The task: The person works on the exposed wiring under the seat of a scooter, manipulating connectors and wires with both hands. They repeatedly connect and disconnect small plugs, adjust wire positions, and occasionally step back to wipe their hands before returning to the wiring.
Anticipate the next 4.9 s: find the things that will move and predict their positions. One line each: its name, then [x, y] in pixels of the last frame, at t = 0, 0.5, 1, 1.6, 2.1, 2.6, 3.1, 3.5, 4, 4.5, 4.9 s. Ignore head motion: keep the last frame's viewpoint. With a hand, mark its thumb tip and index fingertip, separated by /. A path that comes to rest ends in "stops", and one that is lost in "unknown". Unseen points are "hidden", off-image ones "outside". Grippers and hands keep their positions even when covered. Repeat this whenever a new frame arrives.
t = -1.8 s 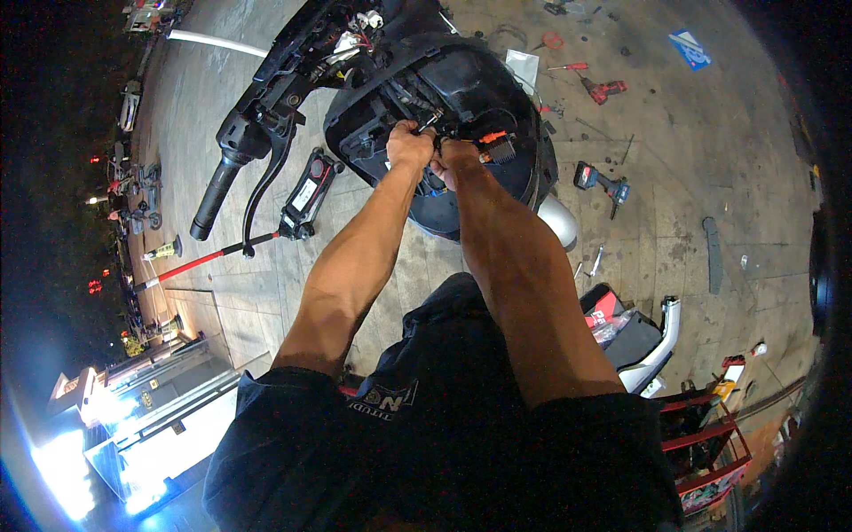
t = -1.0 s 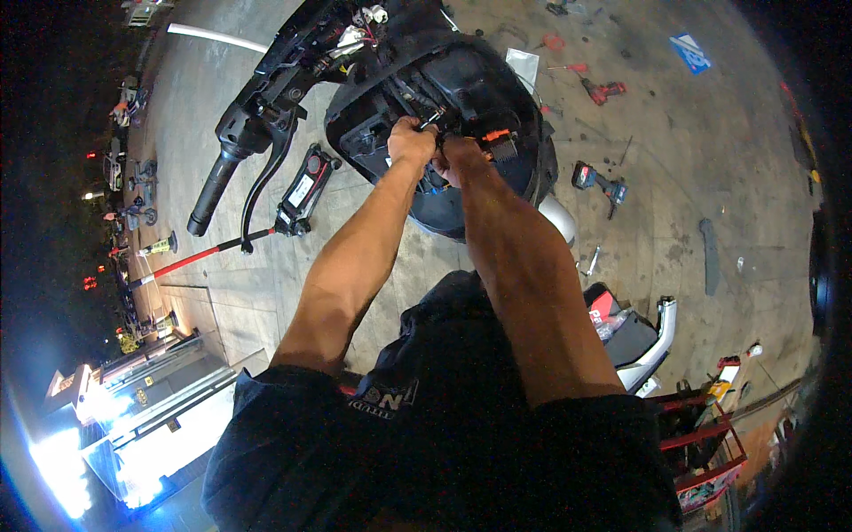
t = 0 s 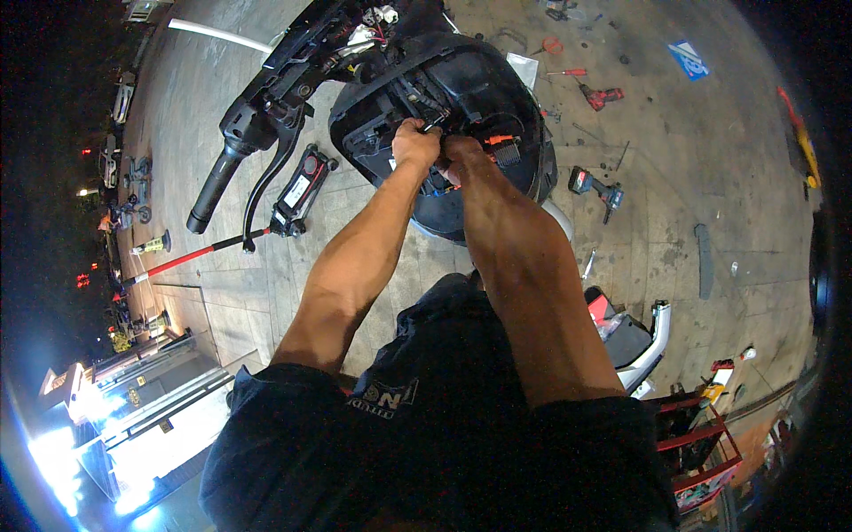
right hand: [442, 135]/[440, 133] [447, 132]/[439, 133] [448, 158]/[446, 154] [442, 159]/[445, 155] [443, 159]/[444, 156] [441, 138]/[438, 136] [444, 139]/[440, 135] [442, 140]/[439, 135] [439, 141]/[437, 138] [441, 138]/[438, 135] [441, 152]/[436, 150]

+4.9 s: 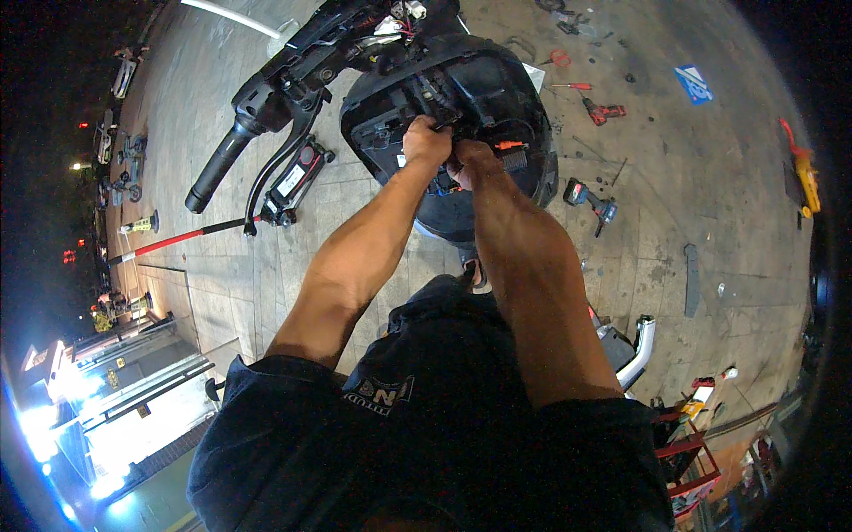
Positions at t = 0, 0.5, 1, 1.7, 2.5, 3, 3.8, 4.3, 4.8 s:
small metal tool with dark handle: [443, 125] [444, 124] [443, 126] [445, 127] [446, 127] [446, 128] [445, 113] [450, 106] [449, 103]
left hand: [449, 128]/[431, 122] [451, 129]/[434, 123] [450, 131]/[434, 124] [449, 129]/[431, 122] [450, 129]/[431, 121] [450, 130]/[433, 123] [461, 126]/[446, 123] [463, 126]/[454, 123] [461, 127]/[454, 122]
right hand: [447, 152]/[442, 150] [454, 159]/[451, 155] [454, 141]/[451, 138] [451, 142]/[448, 137] [447, 148]/[444, 145] [453, 135]/[454, 136] [475, 135]/[471, 136] stops

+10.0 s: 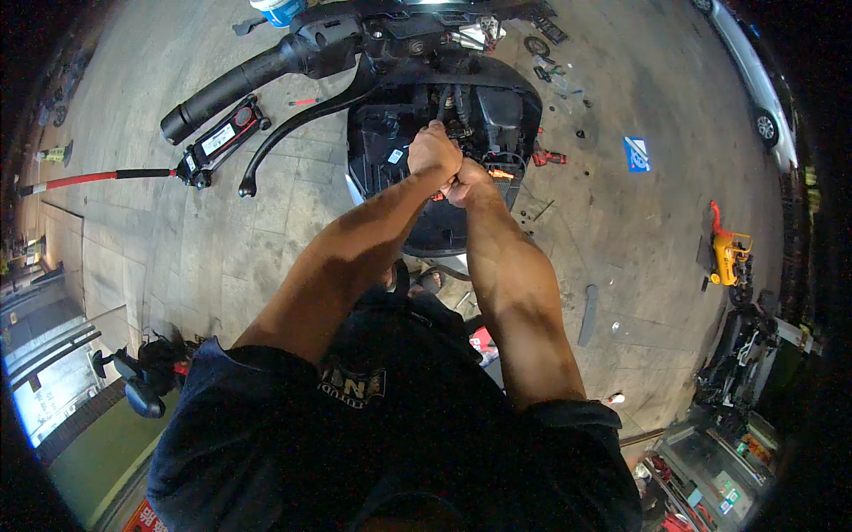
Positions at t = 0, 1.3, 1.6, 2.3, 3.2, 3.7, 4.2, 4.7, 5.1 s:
left hand: [453, 141]/[440, 131] [448, 139]/[433, 126] [446, 139]/[430, 125] [437, 137]/[421, 122] [424, 132]/[408, 125] [424, 133]/[408, 122] [426, 135]/[409, 123] [430, 133]/[413, 125] [432, 135]/[416, 127]
right hand: [444, 150]/[442, 152] [442, 150]/[441, 150] [446, 148]/[442, 150] [445, 148]/[446, 148] [421, 144]/[417, 147] [424, 145]/[420, 148] [417, 144]/[412, 149] [427, 147]/[422, 148] [435, 146]/[428, 148]

